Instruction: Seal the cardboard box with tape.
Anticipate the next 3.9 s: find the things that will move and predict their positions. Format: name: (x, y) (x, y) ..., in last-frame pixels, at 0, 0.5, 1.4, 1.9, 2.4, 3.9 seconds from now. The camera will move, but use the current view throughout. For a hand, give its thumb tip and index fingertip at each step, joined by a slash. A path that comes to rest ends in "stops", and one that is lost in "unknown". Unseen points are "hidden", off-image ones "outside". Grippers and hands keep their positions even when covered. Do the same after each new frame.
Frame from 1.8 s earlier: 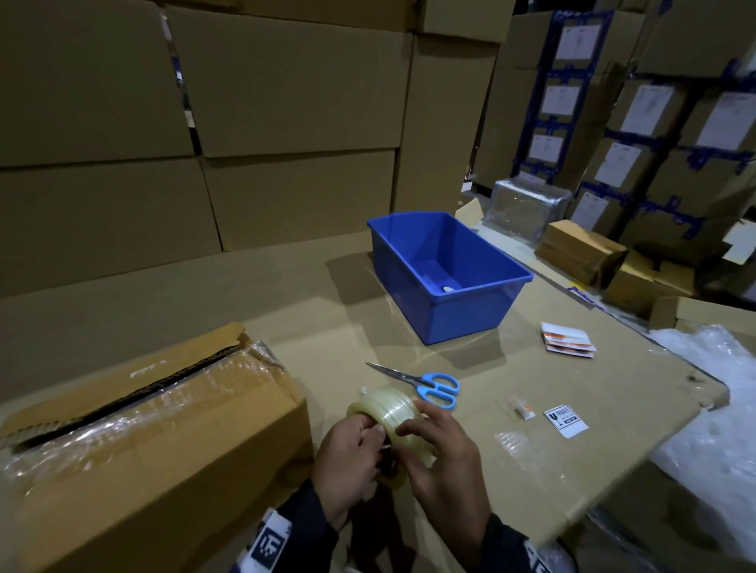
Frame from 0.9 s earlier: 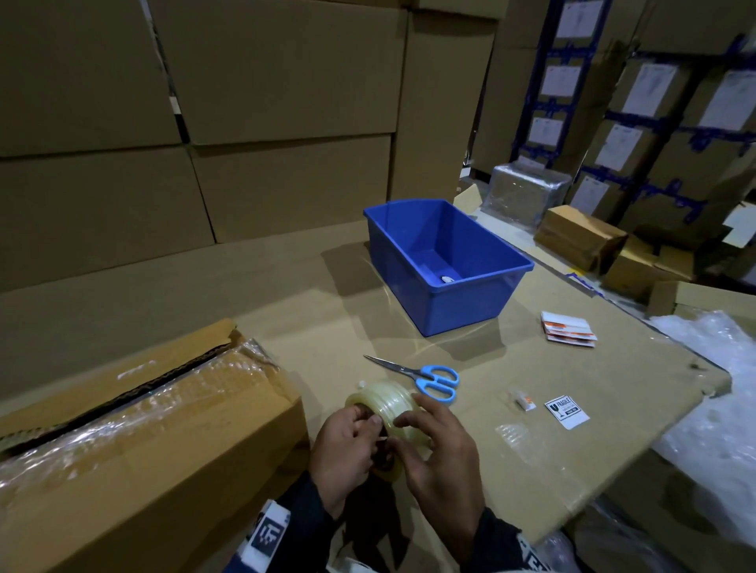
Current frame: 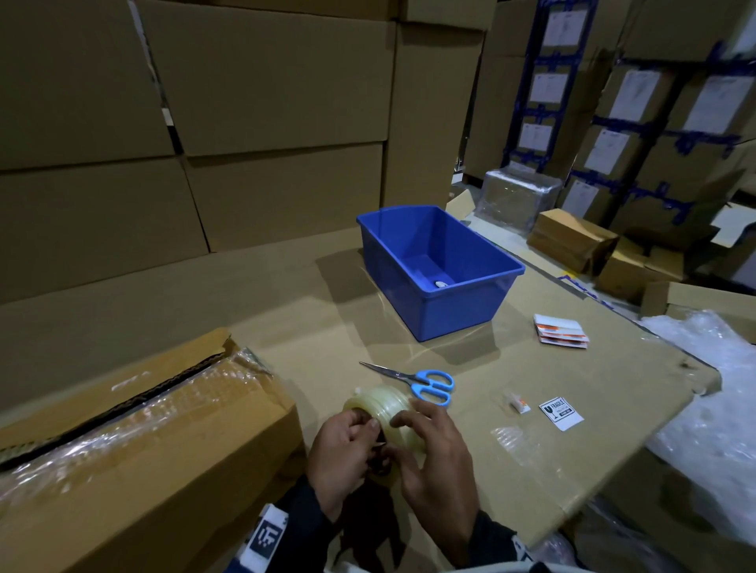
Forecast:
left hand: (375, 420)/(389, 424) (375, 421)/(389, 423) (373, 421)/(385, 424) (370, 423)/(381, 424) (371, 419)/(379, 428) (399, 405)/(400, 404)
right hand: (390, 450)/(392, 423) (393, 455)/(395, 426) (389, 456)/(393, 436) (387, 456)/(389, 431) (390, 455)/(391, 428) (410, 430)/(412, 426)

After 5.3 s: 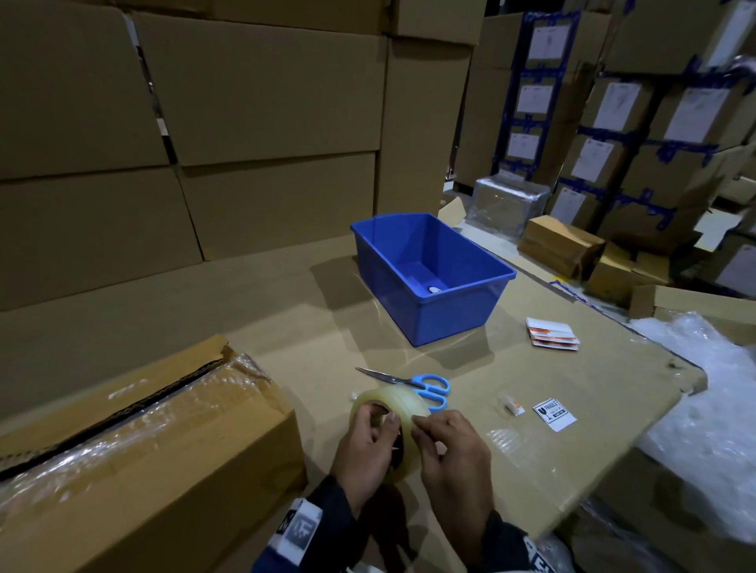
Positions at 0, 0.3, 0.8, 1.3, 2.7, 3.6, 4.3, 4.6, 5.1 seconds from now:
left hand: (393, 409)/(393, 411) (395, 410)/(395, 415) (396, 413)/(396, 415) (398, 412)/(396, 409) (395, 414)/(394, 414) (399, 407)/(395, 411) (404, 411)/(374, 407) (379, 402)/(383, 372) (391, 393)/(413, 386)
right hand: (415, 435)/(408, 425) (414, 432)/(411, 430) (422, 440)/(415, 436) (421, 431)/(412, 427) (425, 431)/(426, 439) (415, 443)/(411, 427) (410, 443)/(422, 430) (413, 441)/(420, 419) (410, 452)/(416, 436)

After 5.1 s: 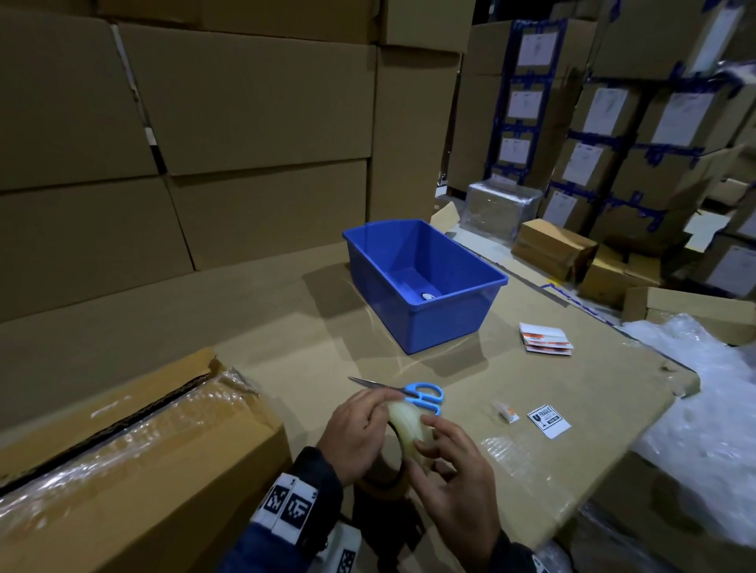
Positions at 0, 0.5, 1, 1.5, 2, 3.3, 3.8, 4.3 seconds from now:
roll of clear packing tape: (397, 442) (399, 444) (410, 433) (424, 429) (429, 425) (402, 417) (395, 446) (407, 446)
left hand: (383, 404)/(406, 396) (410, 454)/(382, 411) (410, 445)/(395, 399) (379, 413)/(396, 418) (372, 410)/(387, 411) (426, 478)/(394, 459) (426, 512)/(403, 481) (444, 509)/(370, 399)
right hand: (403, 464)/(409, 448) (429, 443)/(433, 416) (434, 445)/(427, 410) (467, 417)/(447, 431) (484, 402)/(453, 416) (433, 425)/(438, 401) (408, 446)/(429, 437) (407, 464)/(416, 448)

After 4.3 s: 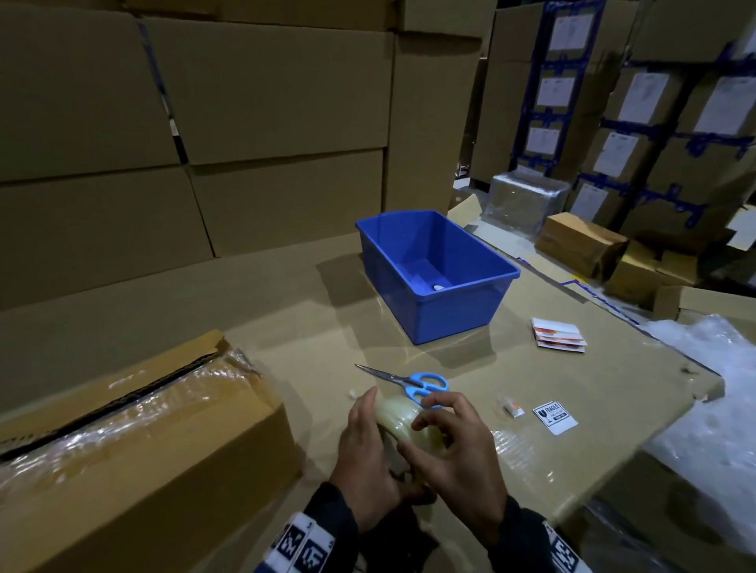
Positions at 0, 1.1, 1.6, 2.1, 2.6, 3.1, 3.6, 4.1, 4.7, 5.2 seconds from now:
roll of clear packing tape: (404, 432) (422, 430) (424, 430) stops
left hand: (438, 495)/(371, 385) (450, 474)/(395, 389) (442, 472)/(396, 387) (448, 464)/(403, 387) (451, 461)/(409, 388) (452, 467)/(403, 383) (453, 475)/(404, 384) (452, 476)/(400, 387) (450, 478)/(400, 384) (444, 480)/(405, 386)
right hand: (402, 448)/(412, 434) (425, 448)/(434, 445) (430, 444)/(438, 428) (439, 442)/(448, 430) (444, 443)/(449, 438) (445, 431)/(444, 420) (450, 422)/(448, 430) (448, 440)/(447, 437) (445, 427)/(440, 427) (450, 431)/(448, 433)

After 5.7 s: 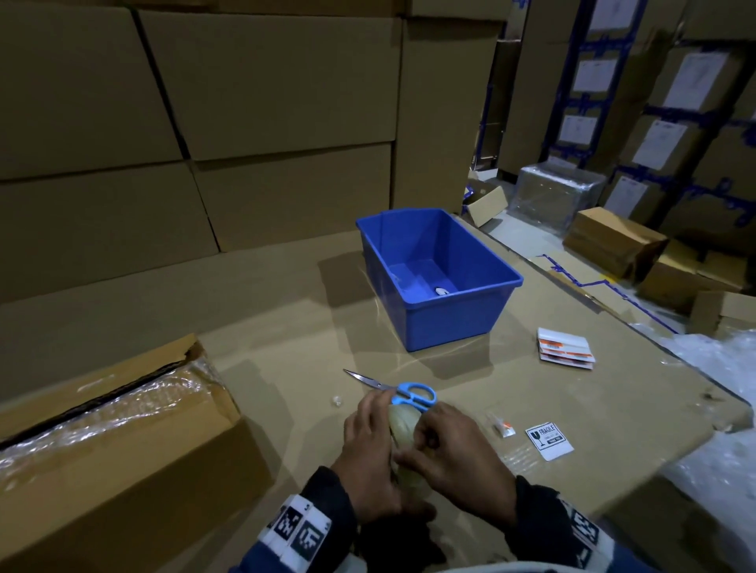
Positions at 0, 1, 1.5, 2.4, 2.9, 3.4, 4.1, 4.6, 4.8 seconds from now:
roll of clear packing tape: (405, 437) (417, 435) (425, 437) (402, 451) (403, 455) (395, 463) (396, 477) (393, 473) (383, 473)
left hand: (436, 504)/(396, 387) (433, 485)/(405, 377) (439, 476)/(413, 377) (407, 443)/(399, 409) (409, 452)/(401, 417) (376, 462)/(399, 430) (378, 465)/(404, 438) (359, 446)/(397, 403) (345, 446)/(380, 412)
right hand: (399, 460)/(424, 452) (416, 439)/(431, 447) (433, 434)/(447, 445) (417, 428)/(420, 427) (433, 460)/(432, 463) (430, 460)/(414, 440) (422, 456)/(413, 451) (412, 447)/(409, 451) (408, 452)/(402, 450)

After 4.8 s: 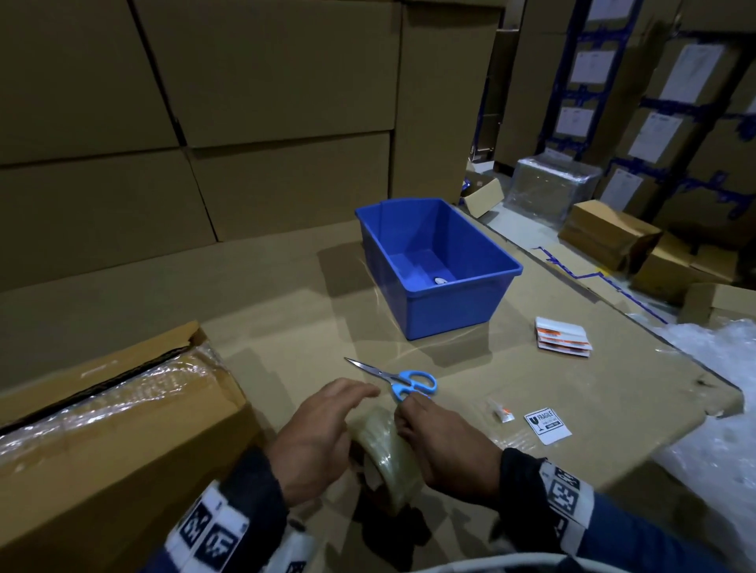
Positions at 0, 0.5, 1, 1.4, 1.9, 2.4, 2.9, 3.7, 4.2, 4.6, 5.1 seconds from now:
roll of clear packing tape: (385, 456) (385, 463) (378, 458) (377, 459) (376, 452) (374, 455) (366, 448) (366, 449) (367, 448) (370, 442) (364, 443)
left hand: (349, 429)/(382, 397) (377, 465)/(380, 446) (351, 437)/(358, 443) (344, 429)/(355, 433) (346, 427)/(354, 426) (345, 430)/(352, 430) (335, 425)/(337, 434) (345, 439)/(341, 432) (346, 434)/(336, 440) (372, 445)/(359, 432) (402, 476)/(344, 460)
right hand: (410, 435)/(404, 434) (394, 424)/(395, 432) (382, 441)/(368, 426) (378, 430)/(359, 415) (375, 405)/(367, 411) (376, 406)/(367, 403) (378, 406)/(395, 445) (374, 396)/(396, 433) (382, 387)/(395, 426) (383, 383)/(397, 422) (349, 397)/(376, 431)

